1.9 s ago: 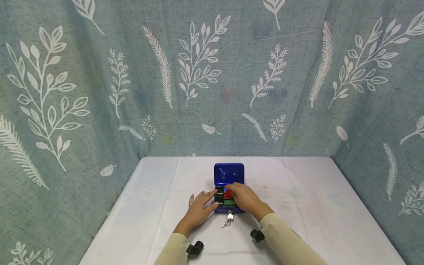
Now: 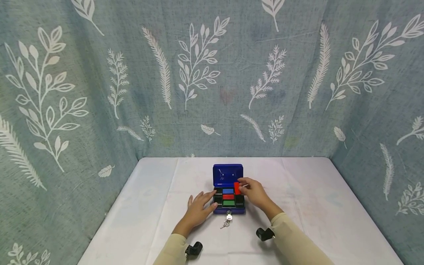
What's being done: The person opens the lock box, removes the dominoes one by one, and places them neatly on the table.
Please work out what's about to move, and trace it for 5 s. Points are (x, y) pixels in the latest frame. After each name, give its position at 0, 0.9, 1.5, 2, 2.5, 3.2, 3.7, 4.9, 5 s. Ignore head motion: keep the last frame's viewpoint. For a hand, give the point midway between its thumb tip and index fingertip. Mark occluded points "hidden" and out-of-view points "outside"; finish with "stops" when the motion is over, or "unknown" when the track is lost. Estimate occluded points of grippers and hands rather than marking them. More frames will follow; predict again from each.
red domino: (237, 188) (250, 190) (257, 193) (263, 195) (268, 196) (275, 197) (277, 198) stops
right hand: (231, 183) (243, 186) (250, 189) (256, 191) (262, 192) (268, 193) (271, 194) stops

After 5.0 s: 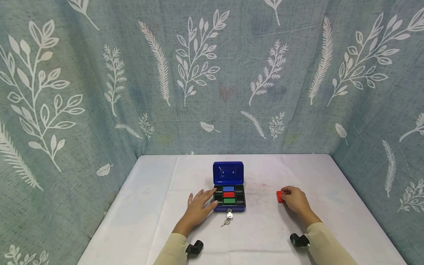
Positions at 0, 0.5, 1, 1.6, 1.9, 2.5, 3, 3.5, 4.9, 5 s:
right hand: (274, 193) (274, 193) (270, 194) (271, 194) (271, 194) (273, 194) (264, 190) (250, 190) (224, 188) (224, 188)

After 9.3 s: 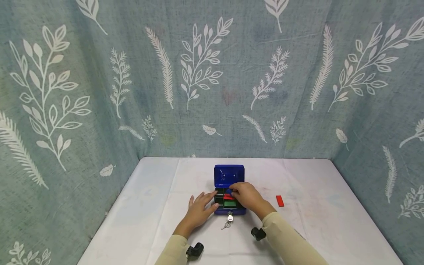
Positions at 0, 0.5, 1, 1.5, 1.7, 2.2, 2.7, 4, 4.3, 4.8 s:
blue domino: (230, 192) (232, 191) (234, 192) (236, 192) (237, 191) (240, 192) (246, 192) (262, 192) (265, 193) (271, 193)
right hand: (222, 191) (224, 188) (226, 187) (229, 187) (230, 187) (233, 188) (238, 189) (255, 187) (258, 189) (264, 189)

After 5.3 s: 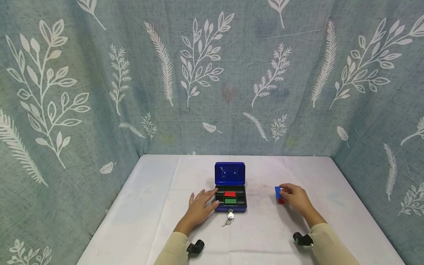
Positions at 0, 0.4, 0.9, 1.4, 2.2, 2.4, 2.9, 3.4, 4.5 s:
blue domino: (278, 193) (283, 194) (286, 195) stops
right hand: (271, 189) (276, 191) (280, 192) (281, 193) stops

